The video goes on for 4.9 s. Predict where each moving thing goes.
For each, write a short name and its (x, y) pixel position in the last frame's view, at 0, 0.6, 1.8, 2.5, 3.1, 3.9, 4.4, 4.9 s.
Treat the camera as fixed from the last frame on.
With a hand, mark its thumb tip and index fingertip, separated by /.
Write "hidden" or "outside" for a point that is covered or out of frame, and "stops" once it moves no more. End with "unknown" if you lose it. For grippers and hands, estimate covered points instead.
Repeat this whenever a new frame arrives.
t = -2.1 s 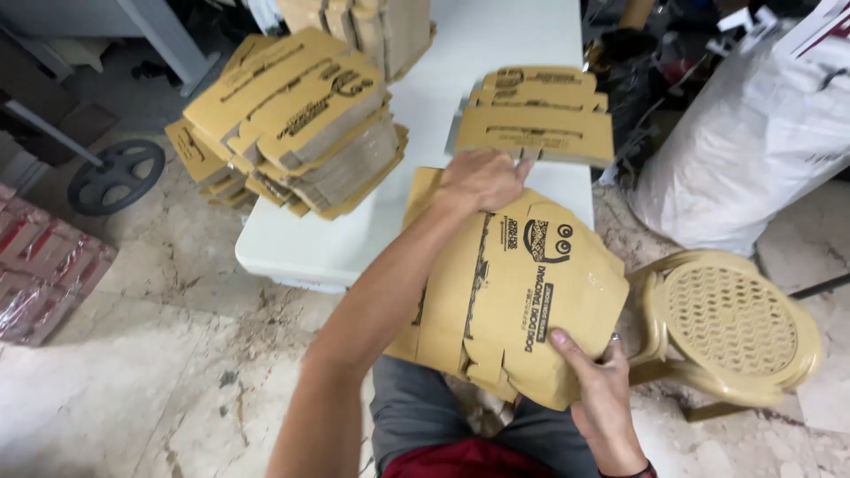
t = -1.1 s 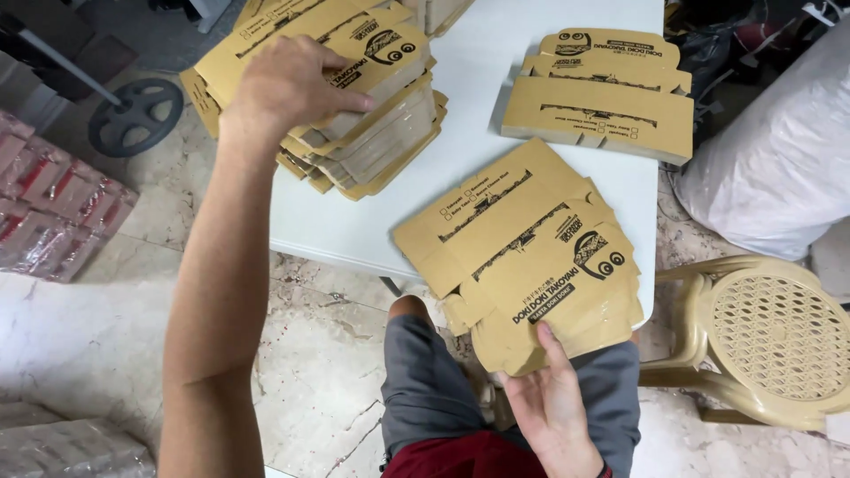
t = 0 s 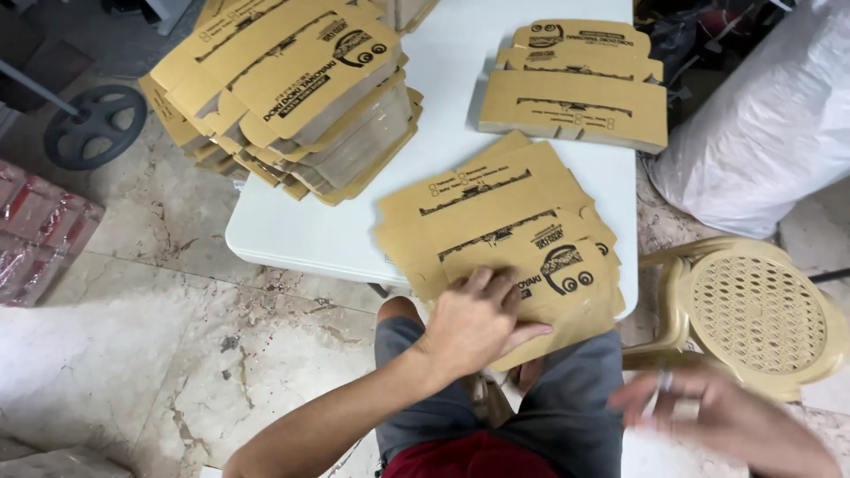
bundle of flat printed cardboard box blanks: (505, 246) (489, 269) (520, 206) (520, 209) (524, 218) (525, 205) (538, 204) (605, 36)
left hand: (552, 334)/(506, 298) (436, 278)/(435, 289) (442, 236)/(409, 171) (433, 230)/(392, 166) (436, 232)/(392, 170) (430, 228)/(388, 175) (437, 219)/(392, 165) (541, 35)/(521, 39)
right hand: (632, 421)/(613, 407) (547, 235)/(571, 220) (587, 250)/(629, 178) (691, 227)/(765, 133) (724, 161)/(695, 162) (651, 224)/(693, 170) (655, 211)/(669, 186) (703, 3)/(702, 2)

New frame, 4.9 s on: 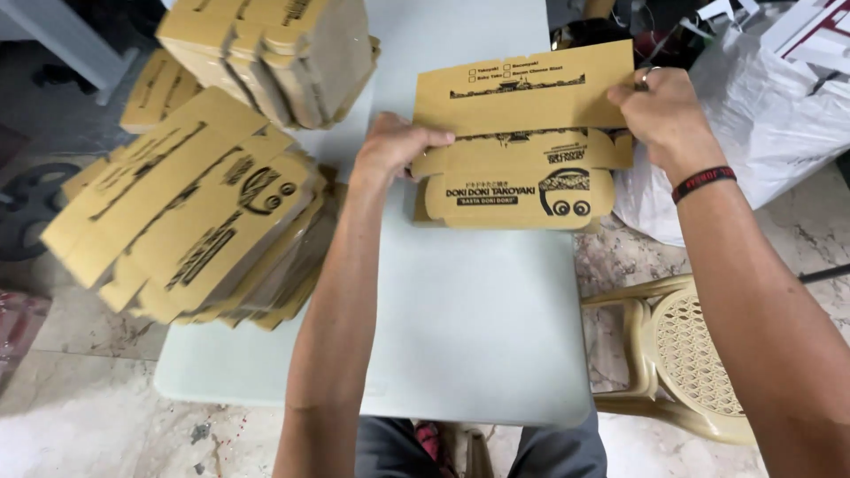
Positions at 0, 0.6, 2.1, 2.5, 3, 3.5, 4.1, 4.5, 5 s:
bundle of flat printed cardboard box blanks: (521, 133) (508, 156) (512, 159) (516, 158) (513, 162) (514, 157) (501, 166) stops
left hand: (455, 142)/(439, 142) (468, 144)/(416, 136) (567, 84)/(523, 83) (570, 71)/(523, 93) (576, 89)/(534, 101) (582, 75)/(537, 79) (174, 167)/(141, 153) (199, 169)/(146, 120) (195, 161)/(145, 123)
right hand: (610, 94)/(610, 91) (589, 128)/(599, 129) (523, 238)/(528, 244) (537, 256)/(545, 257) (547, 242)/(558, 258) (544, 250)/(553, 258) (393, 291)/(401, 253) (254, 245)/(290, 234) (268, 241)/(280, 234)

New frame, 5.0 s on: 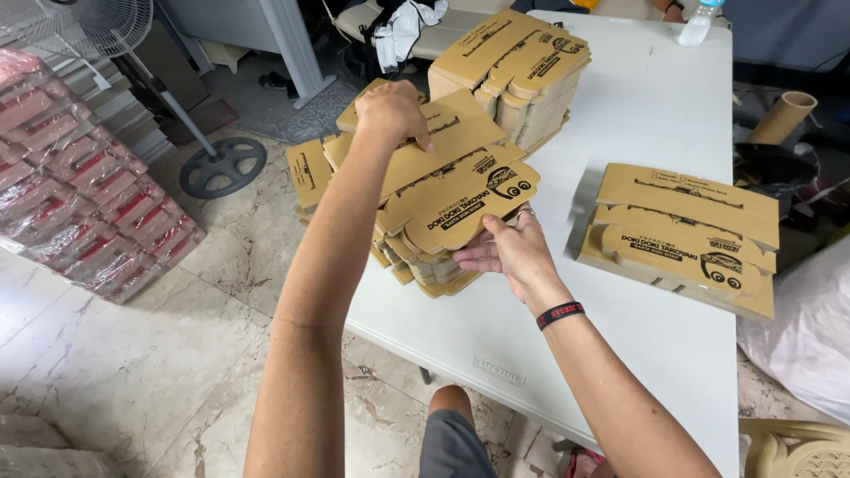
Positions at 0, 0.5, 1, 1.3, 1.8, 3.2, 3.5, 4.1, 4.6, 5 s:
bundle of flat printed cardboard box blanks: (445, 173) (448, 177) (442, 177) (450, 164) (633, 283) (667, 351) (668, 384) outside outside outside
left hand: (427, 151)/(404, 116) (422, 151)/(399, 129) (430, 152)/(404, 126) (448, 125)/(433, 117) (592, 254)/(575, 225) (564, 368)/(551, 326) (574, 392)/(580, 382) outside outside outside/(432, 457)
right hand: (490, 217)/(493, 217) (493, 216)/(498, 211) (490, 214)/(494, 213) (508, 220)/(496, 211) (687, 323)/(686, 303) (675, 362)/(755, 361) (745, 378)/(799, 432) (696, 456)/(722, 409) (554, 451)/(584, 443) outside/(524, 470)

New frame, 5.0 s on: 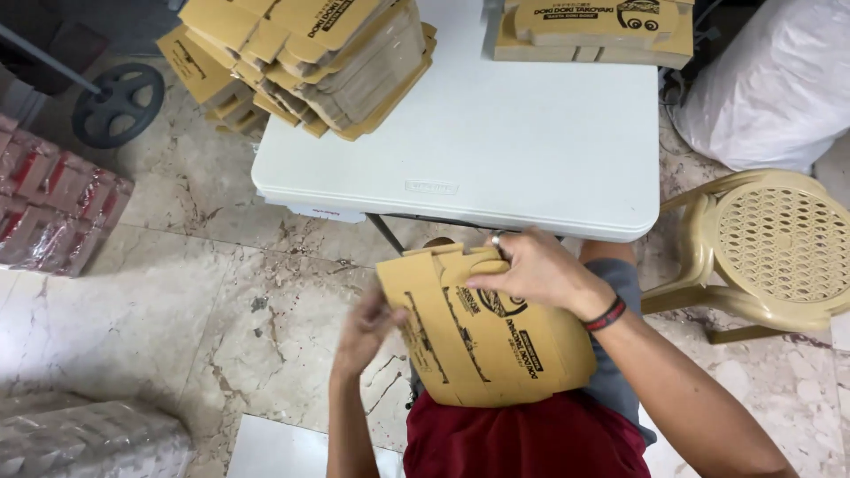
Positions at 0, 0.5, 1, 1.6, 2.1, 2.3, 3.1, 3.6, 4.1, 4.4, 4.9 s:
bundle of flat printed cardboard box blanks: (485, 329) (488, 331) (477, 330) (477, 328) (478, 324) (474, 313) stops
left hand: (408, 308)/(402, 288) (405, 246)/(415, 284) (375, 254)/(389, 295) (364, 261)/(380, 302) (364, 263)/(382, 305) (367, 262)/(384, 303) stops
right hand: (460, 280)/(476, 262) (440, 310)/(451, 284) (518, 300)/(489, 255) (520, 329)/(512, 329) (521, 303)/(525, 313) (525, 297)/(503, 270) (524, 312)/(500, 280) (519, 344)/(496, 294) (516, 339)/(492, 286) (515, 340)/(491, 285) (511, 342)/(489, 293)

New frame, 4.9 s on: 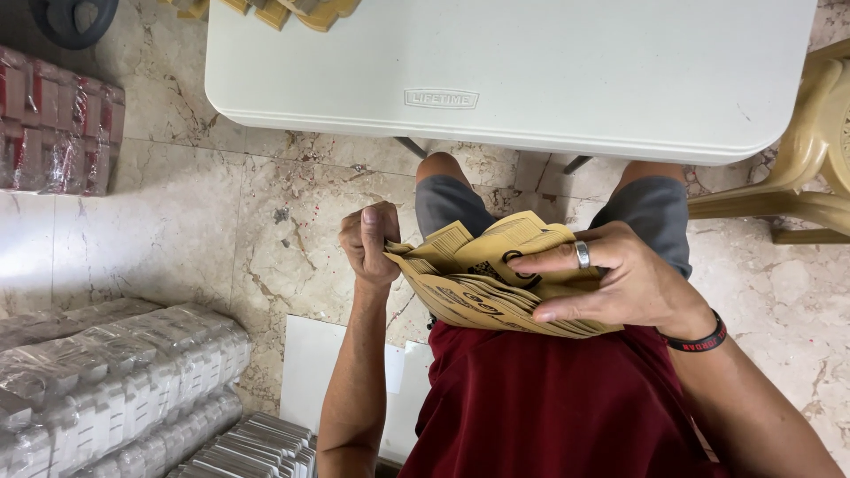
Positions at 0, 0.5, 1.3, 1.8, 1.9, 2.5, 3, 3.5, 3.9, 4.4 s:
bundle of flat printed cardboard box blanks: (498, 279) (499, 278) (490, 277) (490, 276) (489, 277) (511, 279) (648, 121) (653, 96) (656, 94) (649, 90)
left hand: (369, 209)/(393, 254) (370, 210)/(395, 254) (373, 208)/(395, 253) (374, 209)/(395, 252) (375, 208)/(396, 252) (408, 168)/(418, 225) outside outside outside outside
right hand: (542, 321)/(516, 262) (546, 311)/(523, 265) (538, 322)/(516, 263) (541, 290)/(516, 253) (539, 283)/(512, 252) (554, 292)/(572, 226) (761, 76)/(789, 42) (768, 64)/(830, 6) stops

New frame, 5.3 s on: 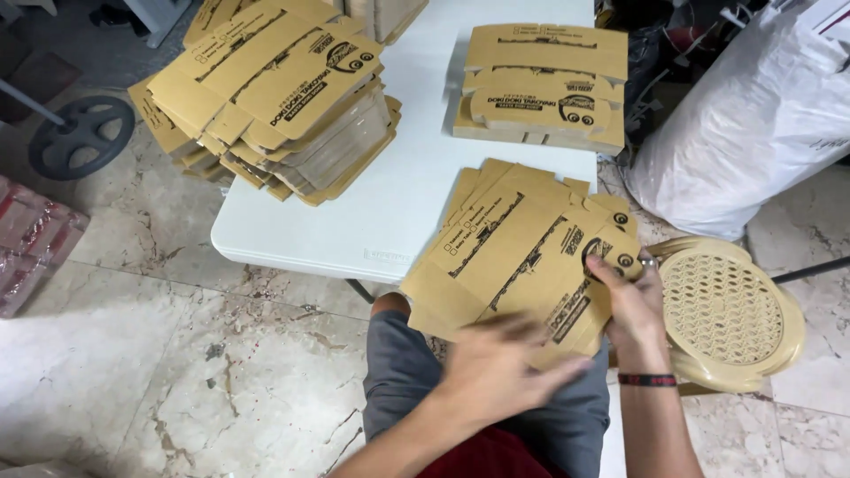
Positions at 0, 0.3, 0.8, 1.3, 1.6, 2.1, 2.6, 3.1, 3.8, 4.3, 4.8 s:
bundle of flat printed cardboard box blanks: (534, 263) (499, 277) (517, 166) (514, 165) (511, 166) (563, 44) (547, 77) (546, 60) (550, 58) (554, 55) (547, 86)
left hand: (577, 367)/(538, 345) (412, 313)/(430, 291) (419, 173)/(407, 130) (444, 178)/(391, 118) (436, 179)/(392, 124) (488, 35)/(487, 26) (491, 55)/(460, 63) (472, 127)/(451, 123) (478, 132)/(457, 105) (500, 93)/(468, 97) (640, 4)/(598, 31)
right hand: (590, 260)/(629, 240) (562, 302)/(590, 285) (637, 214)/(728, 136) (593, 174)/(638, 111) (606, 172)/(648, 121) (646, 38)/(640, 35) (626, 68)/(633, 64) (600, 137)/(625, 134) (602, 142)/(631, 140) (624, 133)/(627, 119) (633, 122)/(624, 123)

